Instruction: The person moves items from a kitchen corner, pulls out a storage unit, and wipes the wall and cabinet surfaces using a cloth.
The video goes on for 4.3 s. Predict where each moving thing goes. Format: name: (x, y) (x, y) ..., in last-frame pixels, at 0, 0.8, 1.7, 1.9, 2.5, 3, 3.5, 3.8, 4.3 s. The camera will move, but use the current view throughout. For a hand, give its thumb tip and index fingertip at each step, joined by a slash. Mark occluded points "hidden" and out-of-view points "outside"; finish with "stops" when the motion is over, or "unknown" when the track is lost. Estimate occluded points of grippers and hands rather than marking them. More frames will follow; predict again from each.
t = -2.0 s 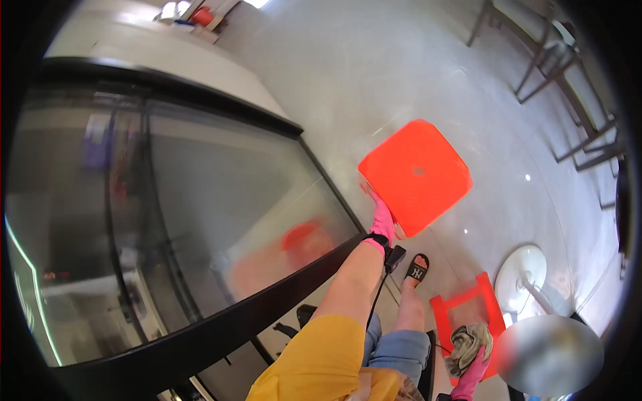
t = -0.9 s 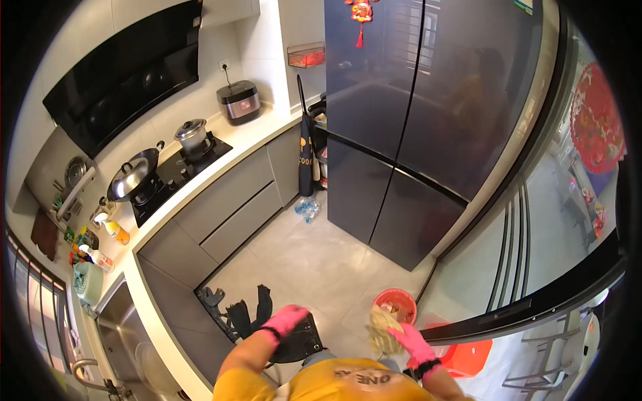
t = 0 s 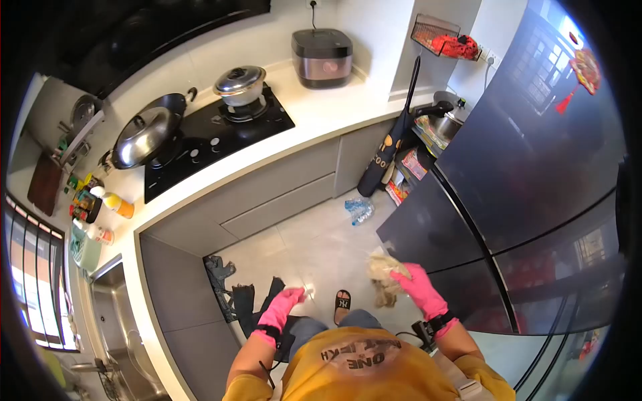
beige cleaning cloth: (385, 276) (308, 110) (320, 123) (323, 119) (329, 112) stops
steel pressure cooker: (447, 116) (447, 116) (459, 100) (457, 99) (443, 104) (415, 118) (386, 142) (327, 128) (196, 222)
left hand: (300, 291)/(301, 291) (299, 89)/(313, 95) (331, 107)/(325, 110) (336, 104)/(330, 108) (336, 100)/(324, 91) (378, 95)/(385, 109) (356, 106)/(360, 116) (285, 109)/(290, 105) (150, 237)/(155, 228)
right hand: (395, 275)/(391, 276) (390, 103)/(392, 101) (442, 104)/(438, 105) (441, 106)/(438, 108) (427, 115)/(425, 116) (408, 132)/(404, 135) (385, 178)/(388, 179) (348, 168)/(349, 168) (259, 228)/(260, 223)

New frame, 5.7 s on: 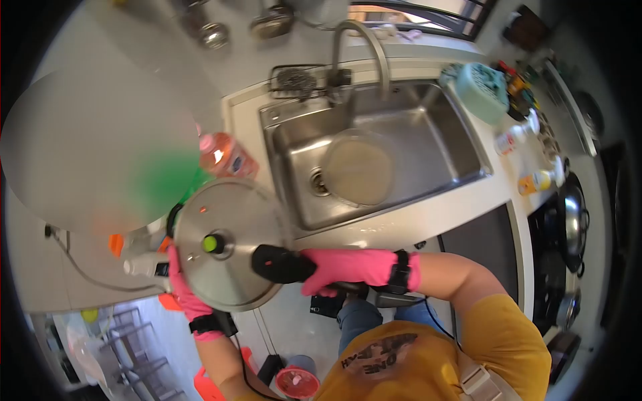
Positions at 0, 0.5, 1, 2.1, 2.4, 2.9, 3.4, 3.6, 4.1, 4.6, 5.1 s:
black COOK apron: (480, 394) (480, 394) (480, 394) outside outside outside (526, 382) (529, 387) (515, 379) (512, 388) (532, 378)

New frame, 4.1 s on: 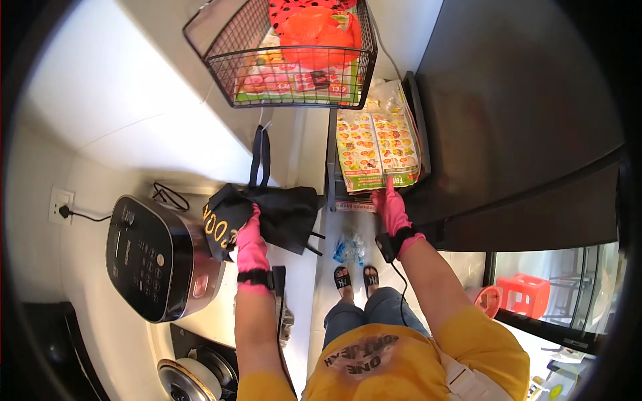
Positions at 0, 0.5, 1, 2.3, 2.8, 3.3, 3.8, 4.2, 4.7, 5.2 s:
black COOK apron: (261, 218) (286, 242) (226, 225) (287, 223) stops
colorful supermarket flyer: (377, 143) (377, 147) (379, 165) (369, 170) (372, 170) (373, 163) (370, 204) (367, 292) (358, 345) (291, 358)
bunch of red and clear plastic bags: (382, 97) (382, 97) (382, 97) (384, 59) (394, 108) (421, 82) (388, 221) (402, 281) (444, 294) (408, 304)
left hand: (254, 205)/(242, 205) (282, 259)/(274, 254) (262, 208)/(230, 203) (367, 229)/(366, 223) (355, 211)/(357, 207) (361, 209)/(358, 207) (343, 263)/(340, 257) (339, 318)/(341, 309) (321, 377)/(316, 372) (291, 400)/(288, 392)
right hand: (388, 179)/(377, 187) (379, 188)/(371, 191) (378, 216)/(371, 217) (360, 102)/(361, 85) (375, 120)/(375, 111) (403, 91)/(422, 76) (380, 245)/(386, 225) (404, 293)/(401, 281) (437, 305)/(437, 303) (412, 312)/(409, 309)

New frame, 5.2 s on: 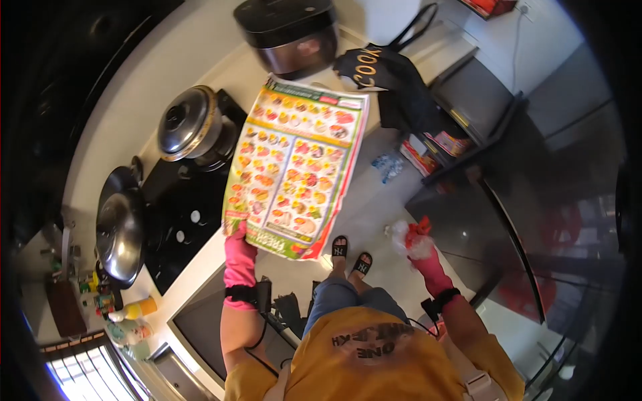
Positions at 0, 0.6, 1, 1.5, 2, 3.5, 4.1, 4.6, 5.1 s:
colorful supermarket flyer: (294, 168) (264, 205) (252, 212) (248, 209) (289, 216) outside outside (265, 361) (125, 337)
bunch of red and clear plastic bags: (411, 237) (425, 252) (423, 220) (408, 206) (410, 208) (255, 316) (352, 301) (430, 353) (441, 346)
left hand: (242, 222)/(245, 216) (215, 246)/(214, 238) (213, 264)/(215, 258) (218, 263)/(215, 254) (232, 257)/(232, 248) outside outside outside outside
right hand: (408, 248)/(408, 241) (417, 260)/(418, 258) (419, 225)/(419, 222) (410, 215)/(409, 212) (414, 213)/(414, 211) (259, 319)/(255, 319) (356, 309)/(352, 304) (416, 356)/(418, 358) (431, 351)/(432, 349)

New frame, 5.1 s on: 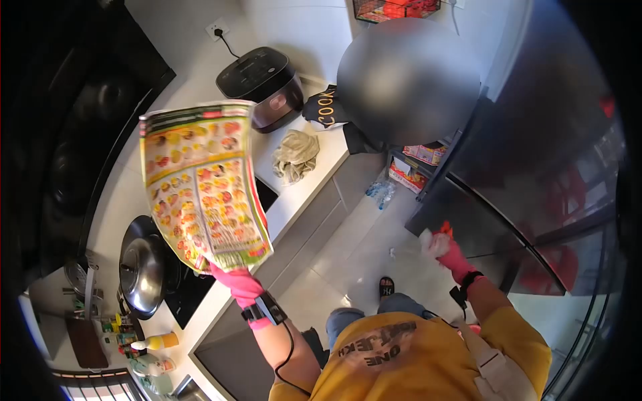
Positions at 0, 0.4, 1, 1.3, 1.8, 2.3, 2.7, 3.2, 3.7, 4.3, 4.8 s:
beige cleaning cloth: (296, 154) (296, 154) (296, 154) (296, 154) (303, 145) (257, 160) (253, 153) stops
colorful supermarket flyer: (204, 185) (239, 165) (248, 139) (240, 123) (255, 129) (240, 128) stops
bunch of red and clear plastic bags: (436, 240) (405, 250) (300, 118) (289, 115) (296, 114) (292, 105) (282, 115) (293, 107) (292, 104) (289, 117) (291, 114)
left hand: (211, 252)/(215, 236) (234, 221)/(236, 209) (235, 147)/(234, 142) (244, 129)/(238, 124) (281, 137)/(264, 120) (246, 145)/(236, 128) (293, 146)/(278, 120) (295, 124)/(285, 109) (310, 138)/(302, 122) (310, 135)/(302, 125) (309, 133)/(304, 122)
right hand: (432, 250)/(433, 250) (400, 260)/(400, 262) (296, 133)/(296, 114) (285, 127)/(283, 114) (293, 123)/(292, 110) (290, 114)/(287, 101) (291, 134)/(276, 121) (304, 128)/(301, 120) (302, 102)/(302, 97) (336, 127)/(332, 128) (380, 196)/(386, 195)

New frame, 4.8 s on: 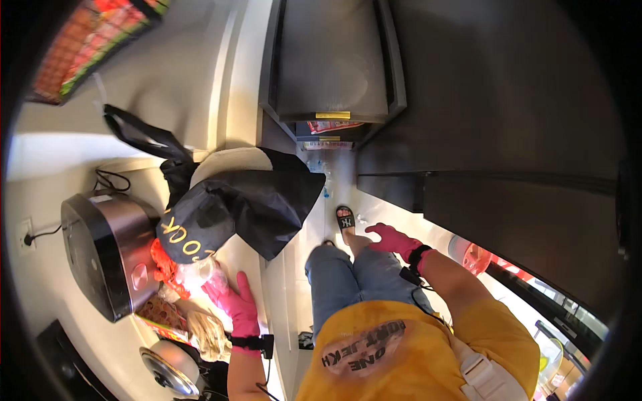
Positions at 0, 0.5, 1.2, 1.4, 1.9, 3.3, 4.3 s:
bunch of red and clear plastic bags: (184, 271) (192, 270) (207, 265) stops
blue and clear plastic bag: (321, 170) (321, 170) (321, 170) (321, 170) (321, 170) (327, 227) (160, 175)
left hand: (238, 275)/(214, 266) (225, 288)/(210, 279) (342, 247)/(335, 234) (335, 214)/(327, 205) (331, 210)/(323, 199) (319, 344)/(296, 336) (146, 206)/(146, 201)
right hand: (369, 247)/(367, 231) (358, 250)/(358, 245) (377, 246)/(372, 239) (371, 232)/(364, 230) (376, 223)/(373, 218) (337, 389)/(317, 390) (336, 102)/(335, 101)

